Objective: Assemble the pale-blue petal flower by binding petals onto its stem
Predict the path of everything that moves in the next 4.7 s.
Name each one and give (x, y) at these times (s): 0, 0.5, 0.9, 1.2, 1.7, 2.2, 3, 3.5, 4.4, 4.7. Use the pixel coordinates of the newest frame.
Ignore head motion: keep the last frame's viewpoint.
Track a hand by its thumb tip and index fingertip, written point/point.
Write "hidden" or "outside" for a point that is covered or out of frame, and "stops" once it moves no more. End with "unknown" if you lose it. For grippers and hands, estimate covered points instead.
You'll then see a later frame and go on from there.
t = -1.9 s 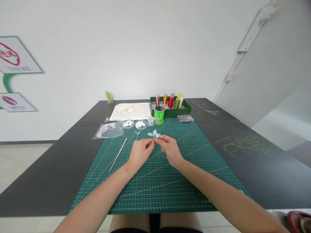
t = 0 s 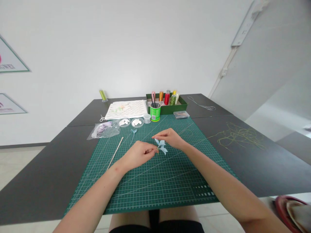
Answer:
pale-blue petal flower on stem: (161, 146) (148, 130) (145, 130) (160, 147) (161, 143) (154, 134) (147, 128) (151, 131) (153, 132) (150, 131)
left hand: (154, 150)/(150, 160) (144, 136)/(146, 139) (142, 135)/(143, 137) (154, 151)/(154, 157) (157, 148)/(157, 152) (150, 139)/(150, 142) (146, 132)/(146, 134) (152, 136)/(152, 137) (153, 138)/(154, 138) (148, 135)/(149, 136)
right hand: (154, 138)/(152, 138) (155, 143)/(152, 144) (156, 145)/(154, 149) (156, 138)/(153, 138) (157, 132)/(155, 133) (157, 138)/(156, 140) (161, 128)/(161, 124) (151, 136)/(150, 137) stops

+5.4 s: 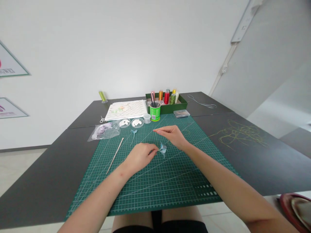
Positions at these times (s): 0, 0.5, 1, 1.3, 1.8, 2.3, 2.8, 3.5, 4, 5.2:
pale-blue petal flower on stem: (162, 150) (149, 131) (151, 136) (163, 149) (152, 133) (148, 129) (156, 139) (158, 141) (152, 133) (164, 147)
left hand: (156, 150)/(160, 155) (143, 136)/(146, 137) (145, 140)/(146, 141) (157, 149)/(157, 155) (146, 138)/(148, 139) (144, 133)/(145, 133) (152, 140)/(154, 145) (152, 142)/(155, 144) (151, 137)/(152, 138) (155, 151)/(158, 155)
right hand: (156, 131)/(153, 131) (154, 141)/(153, 143) (154, 142)/(150, 141) (158, 131)/(155, 130) (155, 144)/(153, 144) (156, 133)/(151, 138) (160, 128)/(156, 135) (157, 131)/(156, 135) (156, 137)/(152, 133) (155, 137)/(152, 138)

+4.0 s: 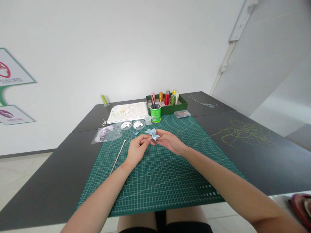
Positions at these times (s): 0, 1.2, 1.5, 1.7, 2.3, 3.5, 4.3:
pale-blue petal flower on stem: (153, 134) (165, 148) (158, 140) (150, 133) (161, 146) (150, 132) (153, 134)
left hand: (152, 138)/(153, 140) (157, 151)/(160, 156) (152, 143)/(154, 147) (144, 138)/(147, 140) (155, 147)/(154, 150) (146, 135)/(148, 136) (150, 138)/(151, 140)
right hand: (156, 138)/(153, 134) (156, 138)/(154, 139) (156, 140)/(155, 143) (156, 146)/(154, 148) (157, 136)/(153, 137) (162, 130)/(163, 130) (151, 138)/(153, 141)

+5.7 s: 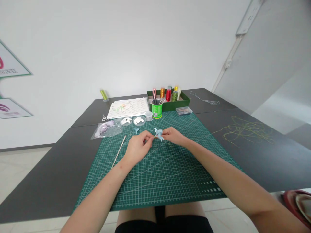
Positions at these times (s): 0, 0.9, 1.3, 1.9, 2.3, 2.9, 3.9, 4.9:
pale-blue petal flower on stem: (159, 134) (163, 143) (155, 131) (149, 126) (150, 127) (154, 133) (149, 127) (157, 132)
left hand: (152, 138)/(153, 141) (156, 145)/(156, 149) (149, 135)/(150, 135) (144, 130)/(147, 131) (147, 131)/(149, 131) (150, 138)/(151, 142) (143, 134)/(144, 135) (150, 136)/(150, 139)
right hand: (156, 138)/(155, 139) (157, 135)/(154, 136) (158, 140)/(154, 144) (168, 122)/(168, 123) (153, 137)/(147, 136) (157, 137)/(153, 141) (157, 151)/(154, 152) (157, 139)/(155, 140)

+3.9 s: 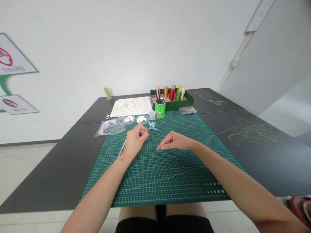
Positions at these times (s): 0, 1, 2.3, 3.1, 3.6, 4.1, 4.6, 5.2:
pale-blue petal flower on stem: (152, 126) (160, 131) (157, 128) (159, 124) (160, 124) (162, 123) (160, 124) (159, 126)
small pale-blue petal sprig: (139, 128) (139, 128) (139, 128) (139, 128) (139, 128) (139, 128) (142, 129) (146, 126)
left hand: (146, 132)/(147, 134) (154, 135)/(153, 138) (154, 132)/(155, 133) (156, 133)/(159, 135) (154, 131)/(157, 134) (142, 132)/(139, 134) (141, 132)/(139, 133) (152, 128)/(151, 129)
right hand: (161, 150)/(157, 151) (160, 138)/(158, 139) (154, 131)/(155, 131) (158, 129)/(156, 130) (159, 129)/(157, 131) (161, 127)/(159, 129) (159, 128)/(158, 130) (157, 131)/(156, 133)

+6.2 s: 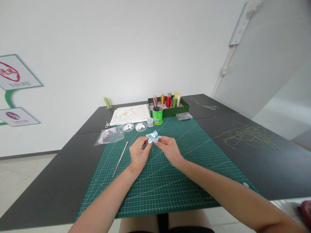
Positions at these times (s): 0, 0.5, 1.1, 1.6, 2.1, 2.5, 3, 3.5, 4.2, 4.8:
pale-blue petal flower on stem: (155, 137) (156, 134) (156, 132) (156, 133) (156, 135) (154, 135) (151, 133) (168, 154) (150, 134) (169, 154)
left hand: (150, 141)/(151, 141) (156, 139)/(156, 139) (160, 141)/(157, 141) (158, 141)/(158, 142) (157, 142)/(157, 143) (153, 138)/(153, 137) (147, 138)/(148, 138) (160, 154)/(162, 160) (144, 138)/(146, 135) (160, 155)/(162, 158)
right hand: (152, 141)/(152, 143) (154, 139)/(156, 145) (156, 137)/(156, 140) (156, 138)/(157, 141) (155, 140)/(160, 144) (156, 137)/(156, 140) (155, 146)/(152, 150) (160, 134)/(157, 134) (164, 151)/(160, 152) (161, 137)/(157, 137)

